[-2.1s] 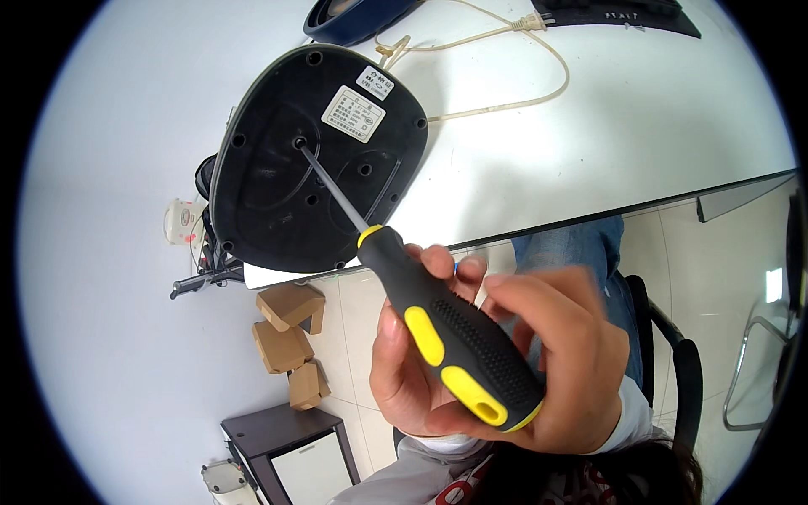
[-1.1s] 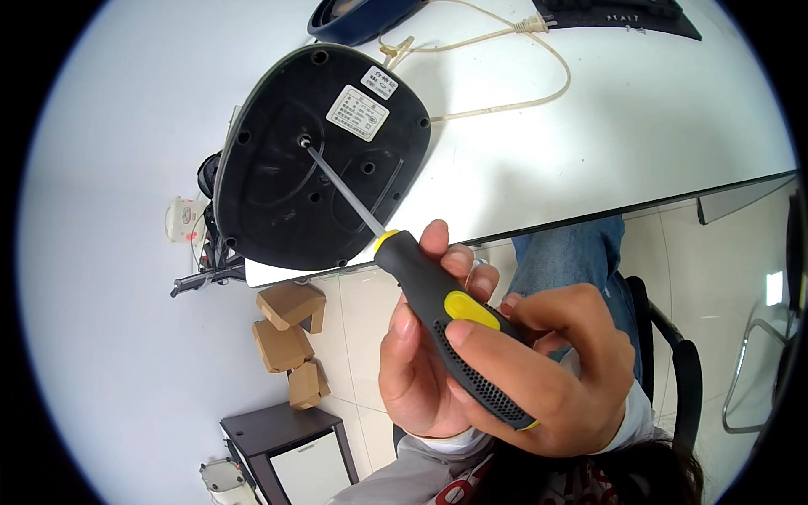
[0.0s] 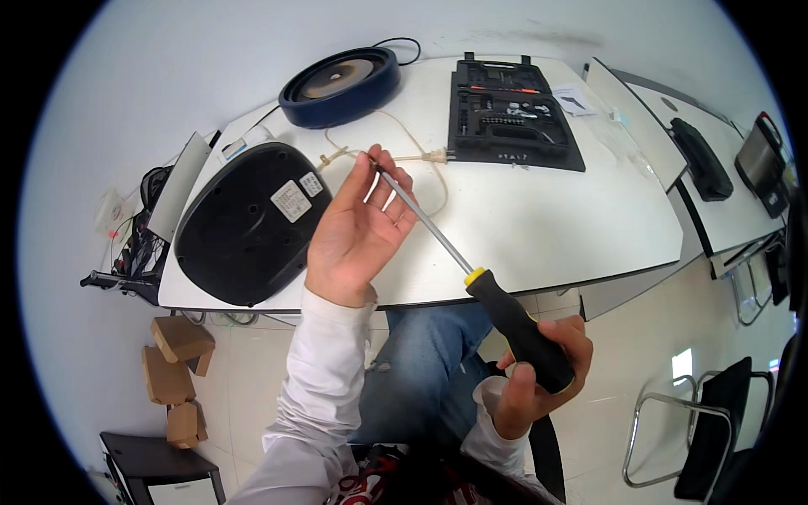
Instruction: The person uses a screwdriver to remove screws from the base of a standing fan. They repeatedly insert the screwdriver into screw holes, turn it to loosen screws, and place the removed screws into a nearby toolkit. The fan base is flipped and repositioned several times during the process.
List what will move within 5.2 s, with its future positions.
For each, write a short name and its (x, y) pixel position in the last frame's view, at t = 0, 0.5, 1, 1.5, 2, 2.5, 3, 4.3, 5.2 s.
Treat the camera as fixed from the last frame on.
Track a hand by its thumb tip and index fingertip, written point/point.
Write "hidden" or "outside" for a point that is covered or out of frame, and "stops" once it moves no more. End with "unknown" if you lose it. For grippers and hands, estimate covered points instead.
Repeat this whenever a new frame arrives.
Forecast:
black and yellow screwdriver: (482, 285) (580, 269) (614, 275) (622, 275) (481, 275) (404, 290) (402, 287) (363, 292) (305, 275)
black fan base: (252, 225) (252, 225) (252, 225) (252, 225) (256, 219) (258, 215) (255, 217) (236, 206) (239, 189)
small metal screw: (374, 163) (431, 159) (471, 157) (499, 157) (499, 157) (499, 157) (499, 157) hidden hidden
left hand: (356, 161)/(374, 151) (470, 153)/(464, 139) (500, 165)/(499, 160) (472, 206)/(472, 197) (210, 252)/(178, 218) (211, 254)/(181, 220) (206, 262)/(179, 224) (203, 265)/(203, 250) (199, 251)/(203, 240)
right hand: (513, 363)/(542, 324) (606, 329)/(617, 308) (633, 325)/(639, 308) (648, 323)/(645, 301) (531, 313)/(535, 282) (451, 331)/(459, 294) (449, 323)/(455, 287) (399, 345)/(413, 305) (342, 337)/(346, 297)

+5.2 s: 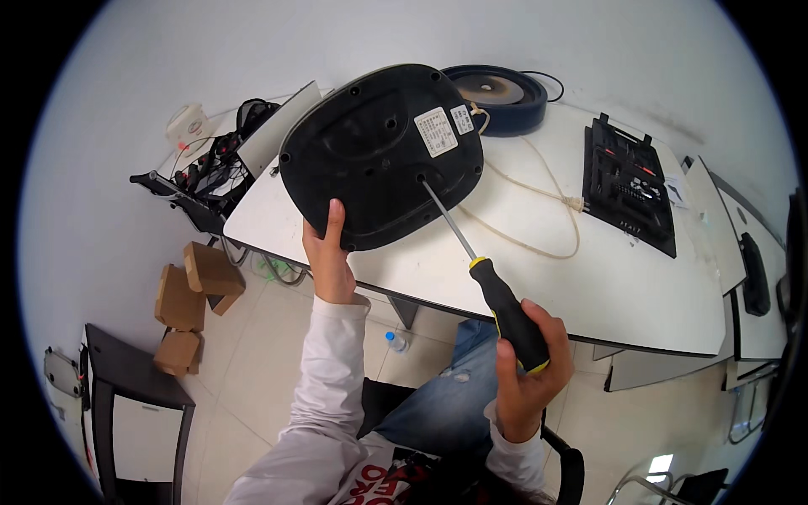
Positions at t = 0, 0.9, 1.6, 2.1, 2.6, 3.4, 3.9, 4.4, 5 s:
black and yellow screwdriver: (484, 271) (485, 273) (490, 283) (462, 273) (466, 275) (478, 293) (485, 290) (485, 290) (461, 295)
black fan base: (381, 155) (389, 164) (396, 164) (399, 167) (406, 173) (406, 177) (424, 189) stops
left hand: (334, 200)/(329, 189) (342, 209)/(333, 197) (350, 206)/(336, 191) (356, 211)/(340, 193) (364, 217)/(348, 198) (352, 225)/(341, 213) (376, 217)/(359, 208) (367, 229)/(349, 215) (377, 233)/(357, 215)
right hand: (495, 340)/(527, 305) (500, 345)/(527, 305) (491, 360)/(534, 319) (468, 348)/(508, 303) (454, 343)/(512, 297) (429, 368)/(520, 317) (439, 366)/(517, 305) (472, 360)/(520, 307) (466, 376)/(479, 335)

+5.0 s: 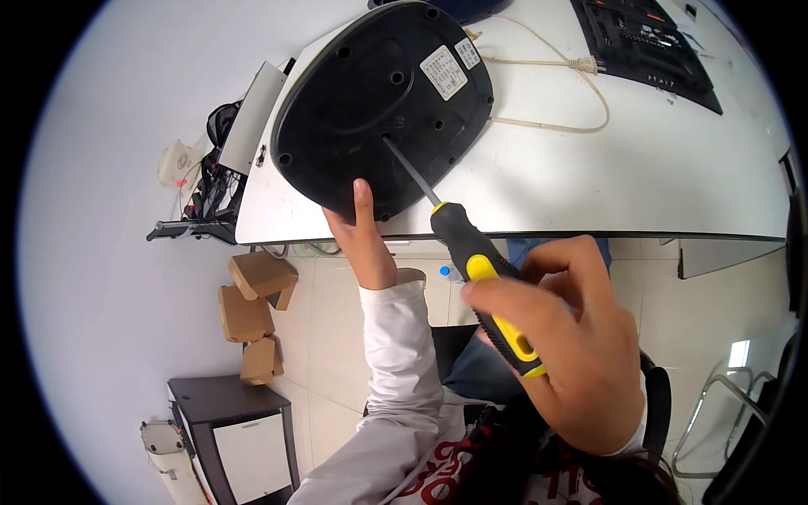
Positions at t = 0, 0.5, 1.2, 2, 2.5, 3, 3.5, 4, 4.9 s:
black and yellow screwdriver: (456, 230) (481, 207) (490, 218) (475, 225) (467, 235) (470, 233) (462, 247) (466, 248) (486, 238)
left hand: (357, 180)/(337, 169) (376, 248)/(356, 234) (478, 269)/(547, 226) (425, 294)/(496, 214) (406, 281)/(476, 223) (419, 290)/(491, 222) (405, 278)/(480, 206) (411, 289)/(480, 210) (444, 262)/(487, 209)
right hand: (495, 339)/(493, 284) (545, 300)/(528, 295) (502, 338)/(579, 259) (494, 340)/(516, 301) (480, 339)/(533, 278) (467, 343)/(529, 271) (474, 346)/(486, 318) (487, 347)/(506, 284) (498, 357)/(546, 267)

